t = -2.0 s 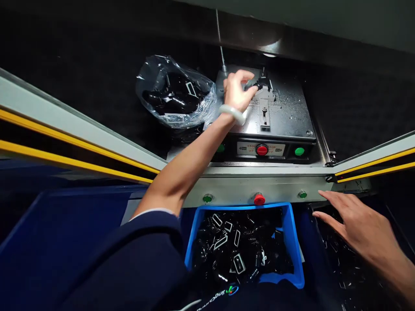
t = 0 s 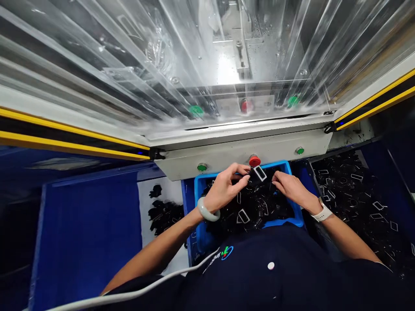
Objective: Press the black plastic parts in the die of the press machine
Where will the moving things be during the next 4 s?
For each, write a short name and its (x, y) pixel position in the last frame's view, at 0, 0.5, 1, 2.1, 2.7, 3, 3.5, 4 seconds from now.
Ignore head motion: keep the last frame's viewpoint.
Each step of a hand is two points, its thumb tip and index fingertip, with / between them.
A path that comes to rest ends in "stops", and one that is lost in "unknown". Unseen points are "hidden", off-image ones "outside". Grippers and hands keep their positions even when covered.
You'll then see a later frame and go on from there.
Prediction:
black plastic part: (257, 175) (254, 178) (251, 169) outside hidden hidden hidden hidden
left hand: (251, 176)/(246, 177) (248, 169)/(254, 174) (252, 164)/(252, 165) (216, 42)/(213, 27) (201, 164)/(200, 152) (241, 174)/(247, 173) (255, 185)/(257, 187) (243, 181)/(242, 169)
right hand: (275, 182)/(273, 181) (275, 176)/(267, 177) (269, 156)/(257, 161) (306, 159)/(305, 150) (304, 148)/(301, 148) (277, 179)/(275, 179) (276, 188)/(272, 186) (276, 174)/(273, 170)

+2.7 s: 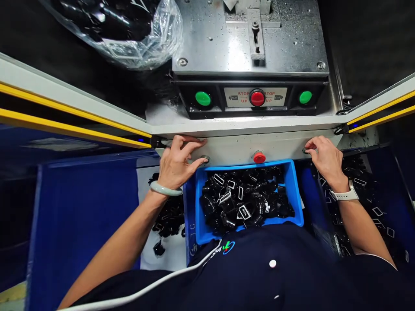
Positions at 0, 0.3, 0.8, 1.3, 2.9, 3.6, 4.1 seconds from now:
black plastic part: hidden hidden hidden (255, 171) hidden outside outside
left hand: (204, 157)/(204, 145) (244, 171)/(250, 169) (256, 182)/(259, 184) (247, 179)/(247, 166) unknown
right hand: (310, 148)/(307, 148) (279, 178)/(278, 178) (277, 187)/(273, 185) (281, 174)/(278, 170) (319, 163)/(321, 149) (310, 149)/(306, 148) (280, 185)/(275, 185)

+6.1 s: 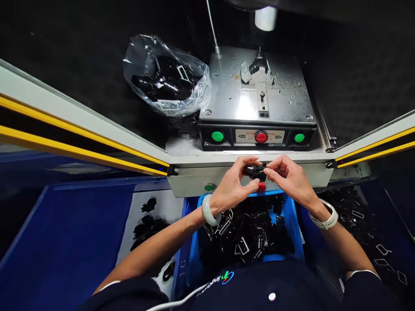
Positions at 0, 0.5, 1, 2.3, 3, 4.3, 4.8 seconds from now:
black plastic part: (255, 171) (240, 78) hidden hidden hidden (258, 70) (257, 63)
black plastic part: hidden hidden hidden hidden (268, 204) (259, 177) (240, 74)
left hand: (259, 176)/(258, 164) (238, 69)/(234, 72) unknown
right hand: (264, 169)/(269, 170) (237, 42)/(247, 45) (314, 189)/(316, 173) (285, 239)/(279, 238) (283, 238)/(278, 238) (267, 174)/(270, 176) (247, 58)/(262, 53)

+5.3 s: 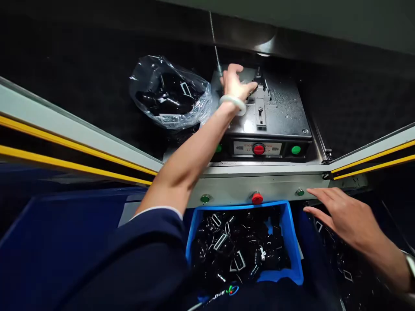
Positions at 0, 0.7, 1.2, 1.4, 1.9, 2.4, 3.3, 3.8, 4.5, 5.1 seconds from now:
black plastic part: (253, 86) hidden hidden hidden hidden hidden (259, 79) hidden hidden hidden
black plastic part: hidden hidden hidden hidden (243, 218) (248, 215) (236, 85) (256, 84) hidden hidden
left hand: (255, 89)/(247, 76) (208, 198)/(210, 186) (236, 219)/(235, 220) (236, 221)/(237, 226) (242, 224)/(239, 216) (255, 222)/(249, 210) (236, 78)/(232, 81) (240, 112)/(237, 105) (207, 199)/(209, 186) (223, 253)/(235, 245)
right hand: (309, 206)/(309, 192) (303, 190)/(297, 189) (281, 222)/(274, 221) (277, 230)/(270, 228) (273, 216)/(273, 217) (255, 216)/(259, 219) (250, 81)/(262, 76) (309, 206)/(307, 193) (303, 191)/(299, 188) (272, 257)/(272, 257)

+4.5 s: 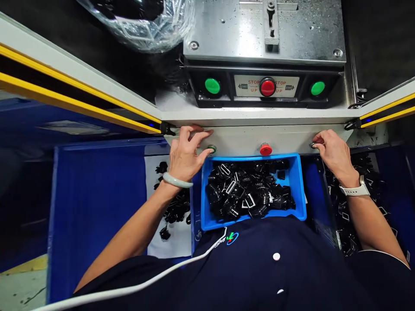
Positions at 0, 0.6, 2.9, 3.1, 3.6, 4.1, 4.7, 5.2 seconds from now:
black plastic part: hidden hidden hidden hidden hidden hidden (248, 165) (262, 166)
left hand: (213, 148)/(212, 135) (234, 194)/(245, 189) unknown
right hand: (316, 143)/(312, 141) (278, 200)/(278, 200) (333, 161)/(333, 145) (314, 150)/(312, 143) (316, 143)/(314, 143) (291, 171)/(288, 170) (291, 196)/(282, 198) (287, 178)/(273, 169)

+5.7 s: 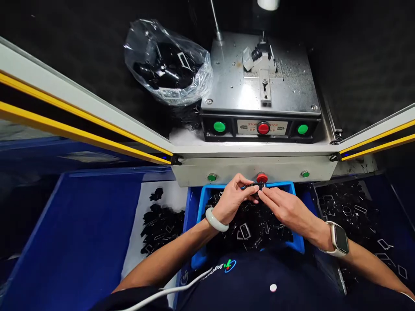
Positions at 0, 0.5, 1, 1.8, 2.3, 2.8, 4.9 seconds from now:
black plastic part: (255, 188) (243, 81) (259, 44) (256, 56) hidden hidden hidden
left hand: (262, 187)/(250, 185) (242, 76)/(236, 80) (270, 42)/(261, 29) (213, 174)/(213, 165) (236, 201)/(236, 197) (221, 194)/(222, 193) unknown
right hand: (270, 201)/(255, 196) (248, 34)/(268, 33) (319, 186)/(320, 169) (307, 172)/(306, 172) (276, 217)/(275, 218) (279, 217)/(274, 218) (325, 186)/(327, 166)

